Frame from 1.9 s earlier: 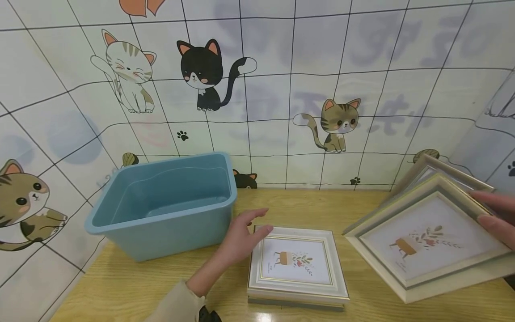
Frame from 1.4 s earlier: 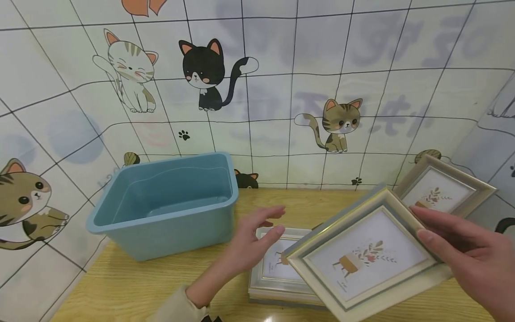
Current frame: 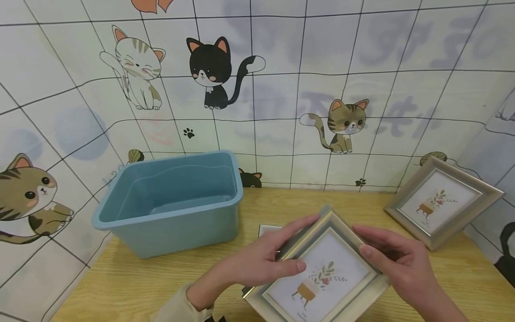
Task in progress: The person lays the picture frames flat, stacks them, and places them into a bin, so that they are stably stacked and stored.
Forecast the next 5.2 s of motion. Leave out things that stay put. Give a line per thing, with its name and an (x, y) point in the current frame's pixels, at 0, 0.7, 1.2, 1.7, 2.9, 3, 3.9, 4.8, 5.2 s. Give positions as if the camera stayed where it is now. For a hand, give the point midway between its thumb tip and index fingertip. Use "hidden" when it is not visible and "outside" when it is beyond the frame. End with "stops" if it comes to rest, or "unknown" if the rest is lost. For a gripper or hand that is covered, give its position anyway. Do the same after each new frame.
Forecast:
cream and gold picture frame: (319, 276) (332, 267) (334, 258) (322, 256) (304, 257) stops
left hand: (316, 241) (311, 241) (304, 232) (292, 223) (283, 221) stops
right hand: (363, 238) (376, 233) (381, 227) (367, 234) (351, 251) (350, 251) (346, 252) (347, 249) (373, 229)

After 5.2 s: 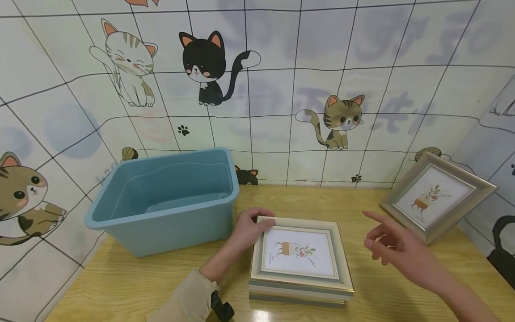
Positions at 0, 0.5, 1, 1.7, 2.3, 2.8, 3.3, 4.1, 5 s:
champagne silver picture frame: (432, 196) (432, 196) (432, 196) (431, 197) (429, 198) (428, 202) (431, 199) (402, 183) (348, 223)
left hand: (278, 219) (277, 219) (277, 219) (277, 219) (277, 219) (278, 219) (277, 219) (283, 211) (306, 202)
right hand: (368, 226) (438, 179) (485, 160) (463, 165) (459, 167) (458, 169) (465, 167) (464, 164) (397, 186)

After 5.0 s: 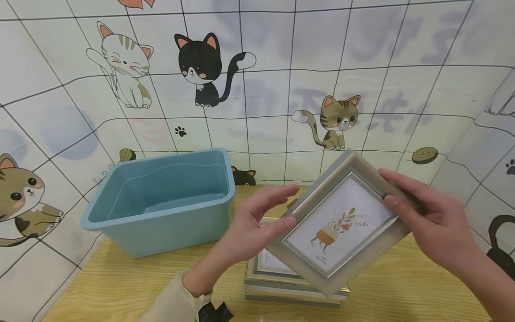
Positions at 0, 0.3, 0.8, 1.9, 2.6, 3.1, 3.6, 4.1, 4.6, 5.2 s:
champagne silver picture frame: (340, 224) (326, 240) (318, 248) (326, 236) (325, 221) (315, 221) (306, 228) (304, 234) (297, 236) (295, 242)
left hand: (299, 203) (304, 204) (306, 216) (304, 219) (285, 207) (276, 197) (273, 194) (275, 199) (272, 203) (271, 208)
right hand: (390, 187) (372, 198) (358, 204) (375, 202) (381, 197) (371, 208) (361, 226) (354, 232) (345, 242) (343, 249)

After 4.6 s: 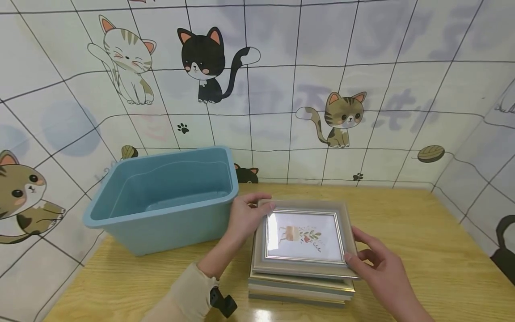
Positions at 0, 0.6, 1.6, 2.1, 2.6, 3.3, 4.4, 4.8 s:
champagne silver picture frame: (303, 236) (301, 241) (301, 243) (302, 245) (294, 247) stops
blue plastic bin: (167, 197) (167, 197) (167, 197) (167, 197) (167, 197) (167, 197) (172, 197) (179, 195)
left hand: (276, 201) (275, 207) (274, 210) (275, 207) (267, 203) (140, 191) (113, 189) (123, 186)
right hand: (350, 241) (348, 249) (348, 251) (351, 248) (354, 209) (271, 175) (229, 173) (238, 173)

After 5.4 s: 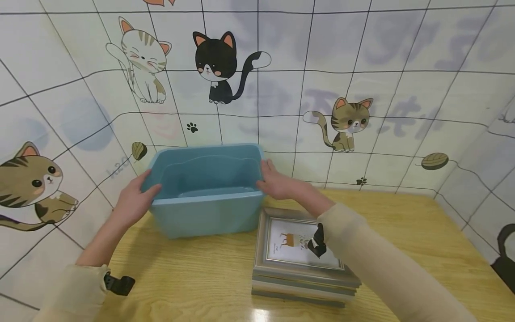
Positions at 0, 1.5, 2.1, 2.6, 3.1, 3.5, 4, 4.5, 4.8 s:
blue plastic bin: (208, 188) (272, 183) (291, 184) (294, 184) stops
left hand: (155, 175) (224, 167) (243, 169) (247, 169) (248, 172) (255, 218) (260, 224) (268, 227) (269, 226)
right hand: (263, 170) (325, 171) (351, 173) (354, 174) (375, 176) (364, 227) (346, 237) stops

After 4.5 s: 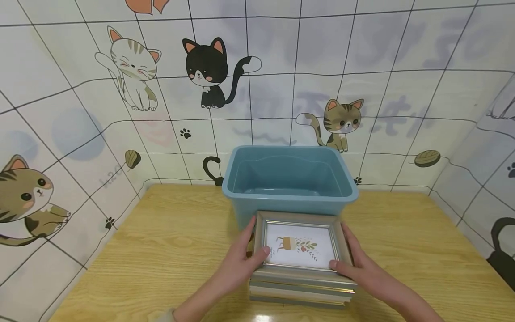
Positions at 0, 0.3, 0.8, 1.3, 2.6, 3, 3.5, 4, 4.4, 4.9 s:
cream and gold picture frame: (302, 285) (302, 284) (302, 285) (302, 285) (303, 290) (304, 295) (303, 298) (302, 297) (301, 297) (300, 290)

